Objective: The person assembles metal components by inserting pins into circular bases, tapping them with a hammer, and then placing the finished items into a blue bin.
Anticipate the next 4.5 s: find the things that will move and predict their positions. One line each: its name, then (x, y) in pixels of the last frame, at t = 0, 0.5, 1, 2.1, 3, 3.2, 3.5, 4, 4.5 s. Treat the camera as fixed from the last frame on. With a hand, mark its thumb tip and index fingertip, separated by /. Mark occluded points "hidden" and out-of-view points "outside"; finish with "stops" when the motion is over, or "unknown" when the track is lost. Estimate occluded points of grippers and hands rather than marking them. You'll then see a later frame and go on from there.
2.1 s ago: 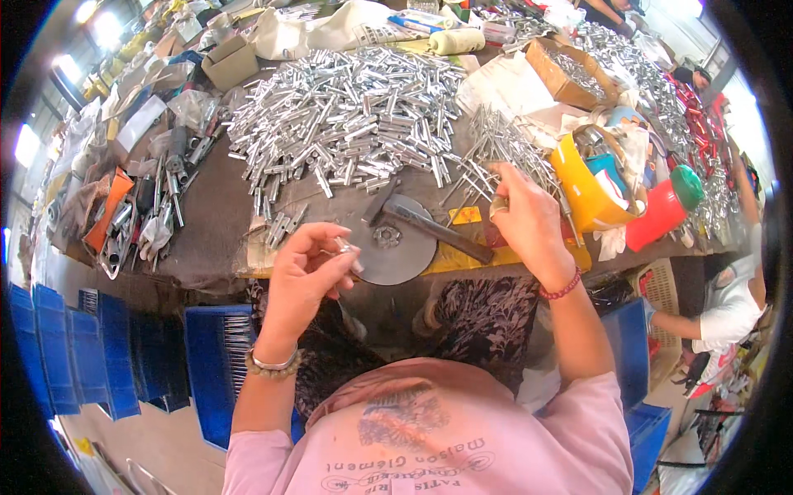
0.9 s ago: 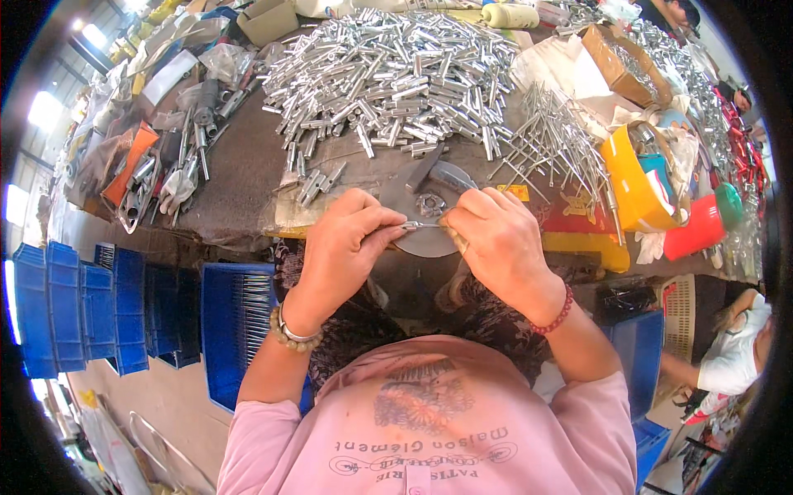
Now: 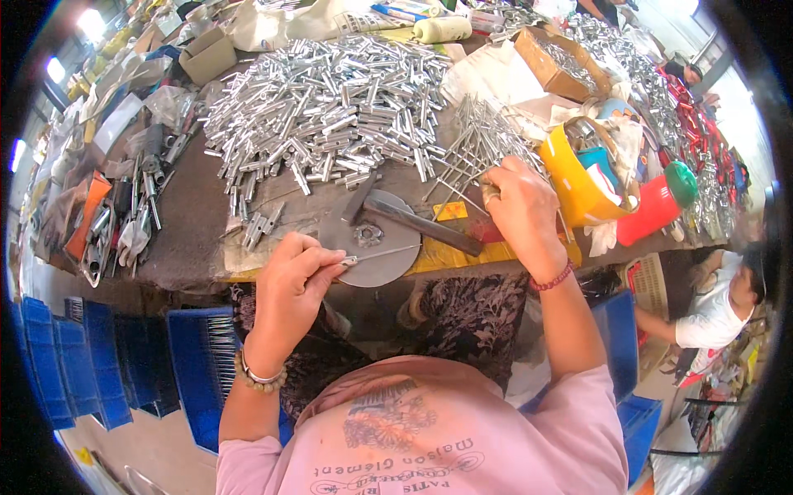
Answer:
dark-handled hammer: (413, 220) (413, 220) (413, 220) (413, 220) (385, 230) (384, 215) (387, 239) (407, 252) (398, 214)
right hand: (494, 189)/(489, 184) (494, 189)/(493, 181) (403, 243)/(401, 232) (396, 248)/(390, 231) (421, 255)/(403, 230) (420, 231)/(405, 208) (430, 255)/(414, 227) (446, 273)/(428, 241) (425, 252)/(410, 228)

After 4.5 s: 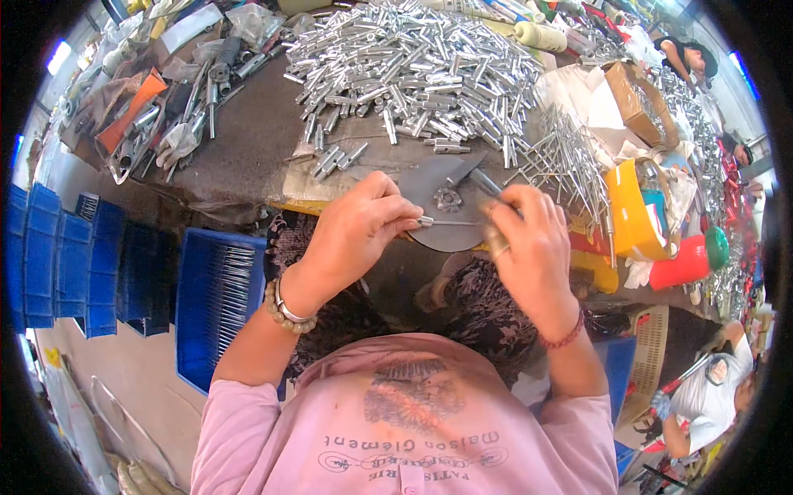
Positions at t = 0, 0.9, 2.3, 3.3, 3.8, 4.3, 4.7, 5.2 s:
dark-handled hammer: (489, 187) (512, 209) stops
thin steel rod: (460, 223) (430, 273) hidden hidden hidden hidden hidden hidden
short silver metal socket: hidden hidden hidden (366, 136) (417, 218) stops
thin steel rod: hidden hidden hidden (538, 187) (457, 221) (442, 221) (434, 222) (453, 227)
left hand: (409, 225)/(413, 214) (405, 247)/(386, 203) (228, 281)/(217, 283) (362, 148)/(361, 136) (406, 224)/(407, 211) (407, 224)/(407, 208) (406, 225)/(409, 211) (398, 227)/(404, 213)
right hand: (494, 233)/(490, 205) (442, 299)/(441, 279) (435, 251)/(457, 203) (549, 207)/(553, 192) (485, 238)/(482, 225) (468, 233)/(470, 234) (459, 237)/(456, 232) (560, 200)/(558, 193)

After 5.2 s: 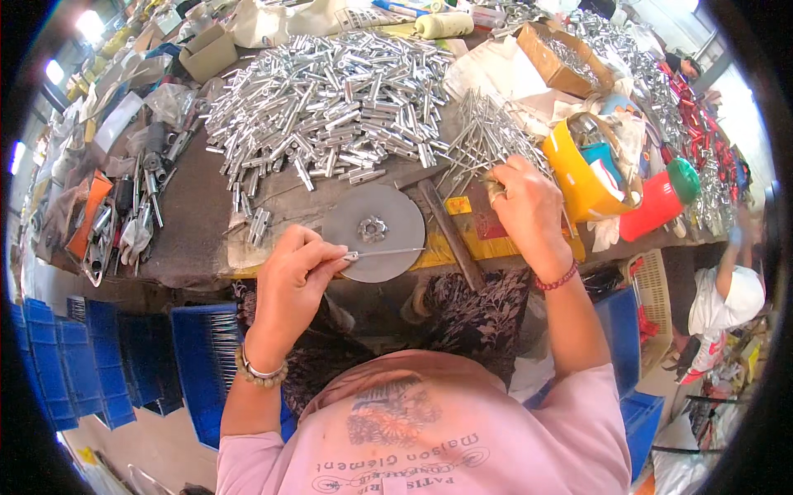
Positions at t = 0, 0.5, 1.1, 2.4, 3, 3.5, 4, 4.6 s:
dark-handled hammer: (446, 225) (446, 225) (446, 225) (394, 249) (426, 194) stops
short silver metal socket: (349, 256) (356, 254) (358, 253) (349, 252) (350, 260) (349, 264) (223, 302) hidden
thin steel rod: (390, 251) (396, 250) (389, 250) hidden (374, 278) (369, 303) (258, 327) hidden
left hand: (338, 267)/(339, 253) (344, 263)/(343, 251) (345, 261)/(345, 249) (345, 261)/(343, 247) (347, 263)/(344, 240) (343, 281)/(322, 245) (229, 313)/(216, 300) (229, 360)/(219, 363)
right hand: (498, 188)/(493, 181) (461, 206)/(460, 193) (381, 255)/(378, 243) (422, 279)/(398, 251) (404, 297)/(404, 286) (378, 330)/(375, 319) (407, 251)/(406, 216) (439, 222)/(435, 198)

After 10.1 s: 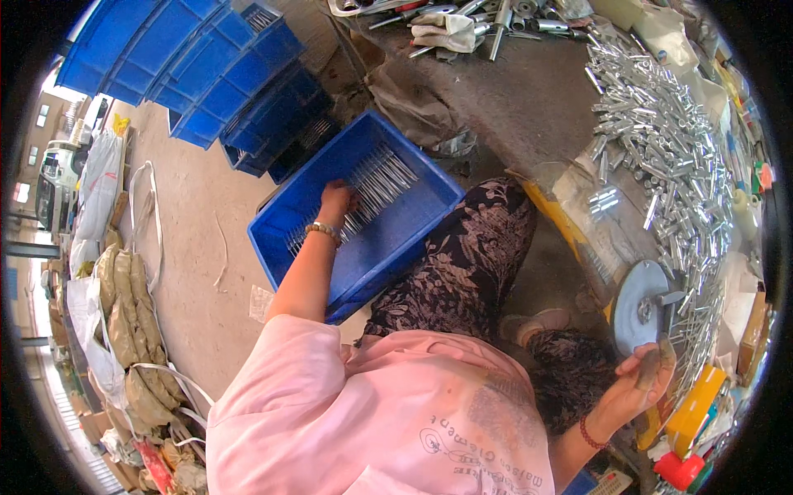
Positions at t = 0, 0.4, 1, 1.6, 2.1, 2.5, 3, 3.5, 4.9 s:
short silver metal socket: hidden hidden hidden (587, 186) (591, 196) (623, 281) (623, 294) (618, 298) (614, 301)
thin steel rod: hidden hidden hidden hidden hidden (689, 323) (639, 329) (631, 319) (628, 327)
left hand: (353, 188)/(346, 180) (356, 191)/(349, 184) (339, 165)/(340, 168) (586, 200)/(586, 180) (586, 195)/(591, 189) (617, 280)/(628, 277) (615, 293)/(621, 286) (607, 295)/(618, 286) (603, 297)/(616, 294)
right hand: (656, 354)/(661, 338) (653, 358)/(660, 340) (650, 354)/(654, 335) (613, 365)/(620, 352) (679, 325)/(679, 323) (684, 344)/(684, 343) (641, 352)/(643, 347) (635, 342)/(635, 343) (679, 351)/(685, 339)

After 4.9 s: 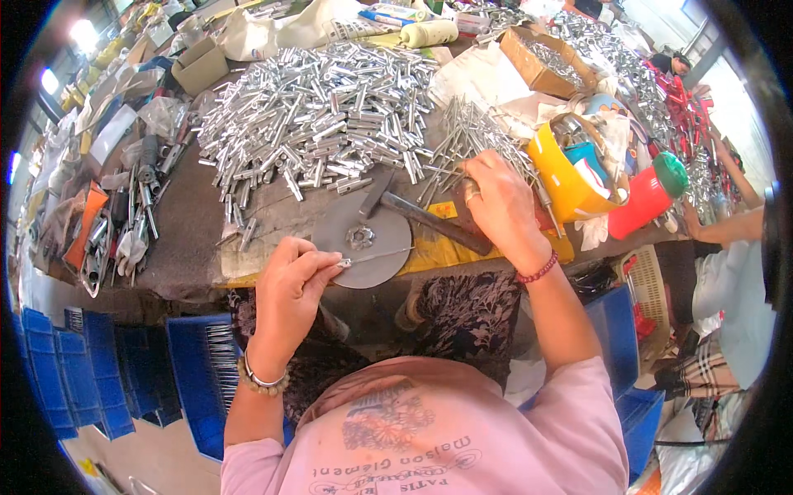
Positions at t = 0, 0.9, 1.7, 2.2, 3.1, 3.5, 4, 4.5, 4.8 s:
dark-handled hammer: (424, 218) (424, 218) (424, 218) (424, 218) (424, 218) (424, 218) (424, 218) (414, 210) (408, 206)
short silver metal socket: (342, 262) (339, 266) (318, 258) (319, 256) hidden hidden hidden (339, 258) (349, 261)
thin steel rod: (382, 254) (378, 257) (350, 249) (352, 246) hidden hidden hidden (371, 251) (386, 254)
left hand: (332, 271)/(334, 259) (333, 272)/(330, 260) (308, 262)/(312, 254) (305, 260)/(310, 251) (307, 265)/(307, 256) (309, 265)/(309, 257) (311, 259)/(304, 256) (332, 264)/(332, 252) (337, 268)/(337, 254)
right hand: (475, 185)/(465, 174) (477, 179)/(474, 174) (439, 167)/(440, 168) (436, 165)/(441, 158) (336, 268)/(340, 260) (341, 267)/(343, 255) (329, 275)/(336, 272) (416, 239)/(413, 228) (426, 222)/(416, 199)

